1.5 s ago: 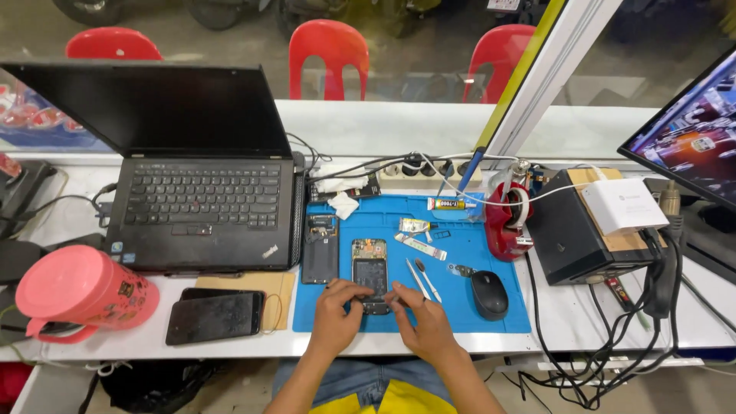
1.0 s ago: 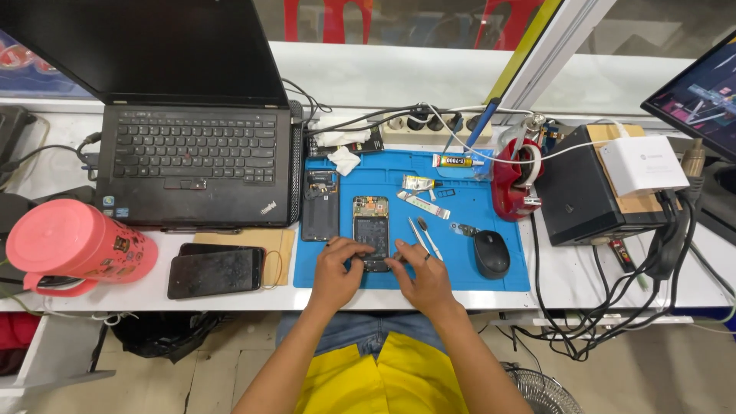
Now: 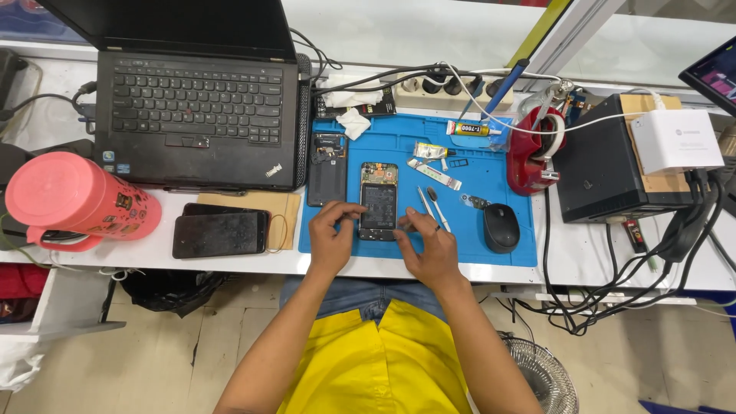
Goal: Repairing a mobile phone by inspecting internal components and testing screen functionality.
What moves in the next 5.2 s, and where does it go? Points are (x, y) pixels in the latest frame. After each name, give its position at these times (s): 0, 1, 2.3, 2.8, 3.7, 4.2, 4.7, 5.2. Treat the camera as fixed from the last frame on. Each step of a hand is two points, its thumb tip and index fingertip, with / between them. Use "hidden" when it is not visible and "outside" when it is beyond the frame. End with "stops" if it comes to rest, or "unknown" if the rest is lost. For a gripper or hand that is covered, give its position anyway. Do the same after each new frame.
opened phone body with exposed circuit board: (378, 201) (384, 192) (385, 173) stops
left hand: (346, 217)/(365, 210) (376, 228)/(380, 192) (383, 209)/(380, 199) (365, 193)/(378, 172) (374, 156)/(380, 149) (374, 170)/(378, 167) stops
right hand: (401, 230)/(405, 210) (396, 214)/(394, 196) (412, 201)/(416, 183) (410, 199)/(418, 182) (407, 142)/(429, 113) (409, 148)/(431, 121) stops

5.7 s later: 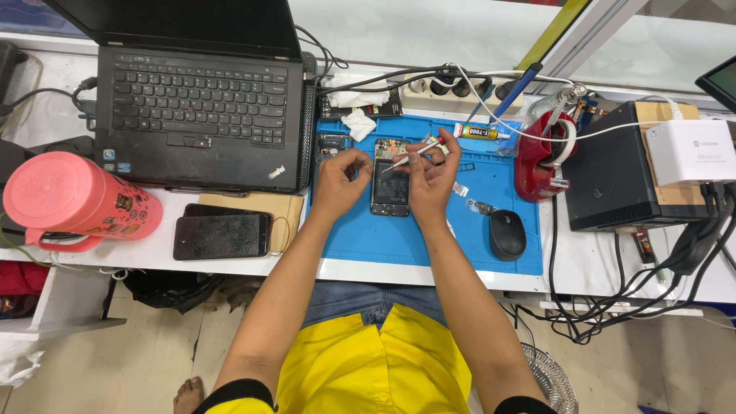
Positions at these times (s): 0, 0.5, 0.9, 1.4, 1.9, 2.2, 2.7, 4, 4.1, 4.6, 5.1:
left hand: (369, 168)/(374, 168) (375, 175)/(376, 173) (379, 174)/(376, 172) (379, 175)/(378, 171) (379, 174)/(378, 172) (379, 173)/(379, 170) (377, 174)/(379, 170) (374, 214)/(379, 213) (373, 215)/(380, 213) (368, 207)/(376, 204) (367, 204)/(374, 200)
right hand: (415, 154)/(442, 130) (416, 155)/(445, 133) (419, 154)/(449, 132) (422, 153)/(453, 131) (418, 154)/(451, 132) (421, 153)/(453, 132) (415, 157)/(444, 133) (399, 199)/(408, 175) (398, 199)/(407, 175) (394, 201)/(398, 177) (388, 200)/(388, 179)

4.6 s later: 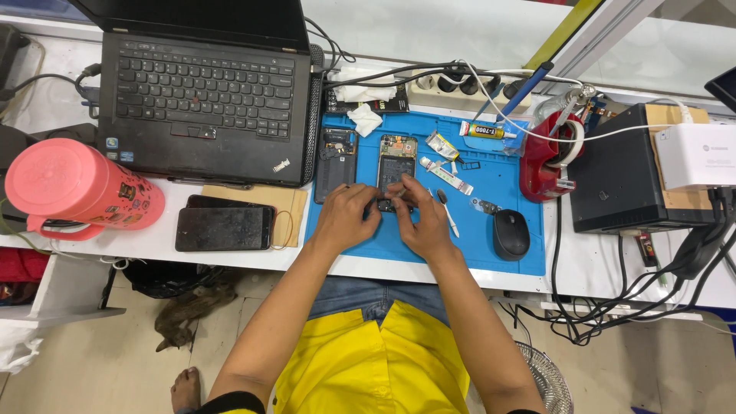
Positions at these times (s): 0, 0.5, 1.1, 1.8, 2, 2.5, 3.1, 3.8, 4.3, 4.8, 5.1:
opened phone body with exposed circuit board: (397, 171) (396, 172) (396, 171) (396, 172) (397, 172) (396, 172) (397, 172) (396, 174) (405, 159) (402, 160) (396, 174)
small black phone board cover piece: hidden hidden hidden hidden hidden hidden hidden hidden hidden (329, 148) (398, 129)
left hand: (373, 203)/(381, 200) (372, 201)/(380, 196) (372, 201)/(379, 198) (372, 201)/(378, 200) (372, 202)/(377, 202) (371, 201)/(378, 201) (371, 202)/(378, 199) (370, 200)/(381, 194) (371, 201)/(378, 200) (372, 201)/(378, 200) (372, 188)/(384, 184)
right hand: (400, 198)/(404, 174) (393, 197)/(394, 176) (387, 198)/(391, 175) (384, 200)/(391, 181) (384, 201)/(384, 184) (384, 199)/(387, 182) (386, 199)/(388, 181) (451, 179)/(445, 155) (350, 162)/(347, 147) (341, 151)/(339, 146) (401, 134)/(400, 131)

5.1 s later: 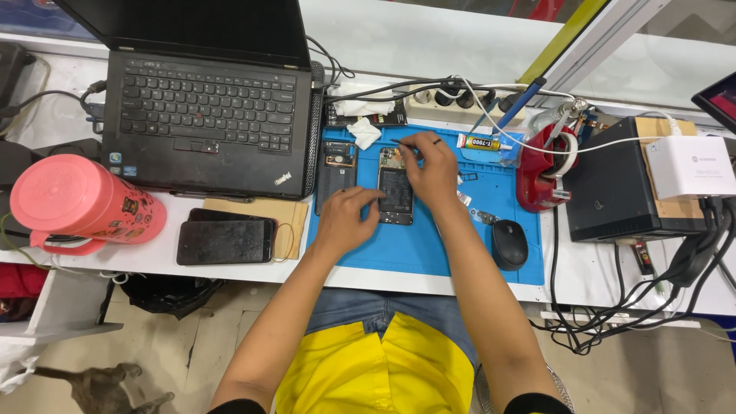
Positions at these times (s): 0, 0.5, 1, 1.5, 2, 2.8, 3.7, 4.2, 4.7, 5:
opened phone body with exposed circuit board: (396, 186) (395, 189) (395, 202) stops
small black phone board cover piece: (397, 143) (393, 148) (397, 162) (391, 167) (391, 168) (391, 168) (398, 167) stops
left hand: (372, 200)/(384, 196) (386, 162)/(387, 144) (384, 176)/(392, 160) (383, 178)/(388, 160) (381, 179)/(386, 164) (380, 173)/(385, 164) (384, 176)/(389, 171) stops
right hand: (400, 147)/(399, 144) (410, 150)/(402, 141) (416, 162)/(405, 156) (403, 169)/(394, 164) (404, 168)/(394, 161) (400, 172)/(392, 169) (421, 176)/(408, 172) stops

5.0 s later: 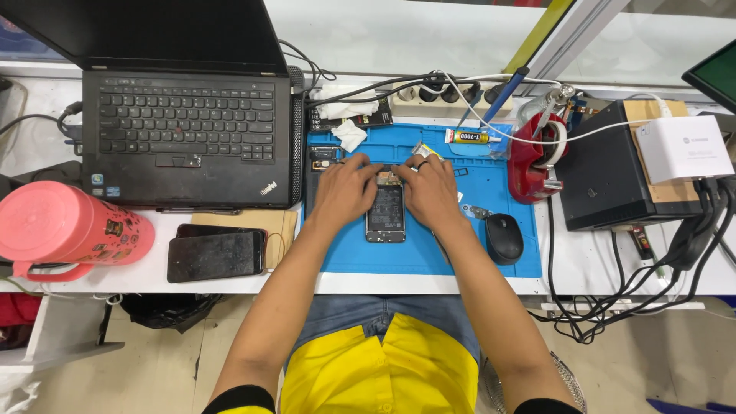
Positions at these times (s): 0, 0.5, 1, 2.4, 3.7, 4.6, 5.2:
black phone back cover with green sticker: (317, 175) (317, 175) (317, 175) (317, 175) (317, 175) (326, 192) (335, 194)
left hand: (370, 177)/(377, 171) (362, 181)/(372, 168) (360, 184)/(371, 168) (362, 182)/(375, 171) (339, 224)/(332, 216) (345, 230)/(335, 234) (338, 226)/(330, 235)
right hand: (412, 177)/(396, 173) (410, 177)/(399, 174) (413, 177)/(398, 174) (406, 193)/(393, 187) (405, 191)/(391, 182) (412, 192)/(395, 182) (412, 191)/(393, 182)

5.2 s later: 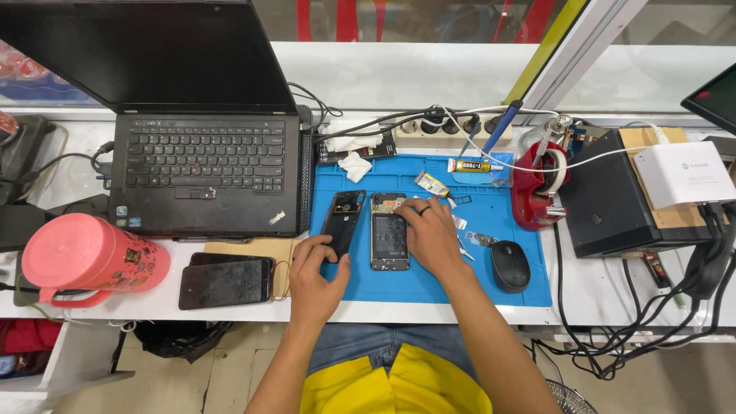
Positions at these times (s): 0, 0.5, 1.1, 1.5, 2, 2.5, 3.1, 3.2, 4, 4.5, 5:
opened phone body with exposed circuit board: (389, 231) (388, 235) (389, 243) (385, 233) (383, 232) (367, 226) (367, 226) (367, 226) (369, 226) (372, 218) (350, 221)
black phone back cover with green sticker: (340, 224) (343, 232) (371, 214) (355, 201) (351, 193) (387, 202) (392, 217) (386, 221) (378, 220) (384, 212) (378, 214)
left hand: (342, 255)/(334, 264) (300, 243)/(315, 254) (331, 239)/(340, 244) (316, 228)/(325, 230) (314, 224)/(324, 226) (379, 260)/(383, 258) (354, 227)/(354, 210) (357, 229)/(358, 211) (363, 230)/(354, 208) (354, 213)/(356, 200) (365, 219)/(377, 200)
right hand: (415, 220)/(396, 212) (414, 221)/(395, 213) (412, 221)/(396, 215) (413, 221)/(395, 212) (411, 218)/(398, 205) (366, 233)/(390, 194) (370, 243)/(409, 205) (368, 247)/(404, 208) (384, 255)/(406, 204) (386, 248)/(409, 196) (371, 250)/(386, 206)

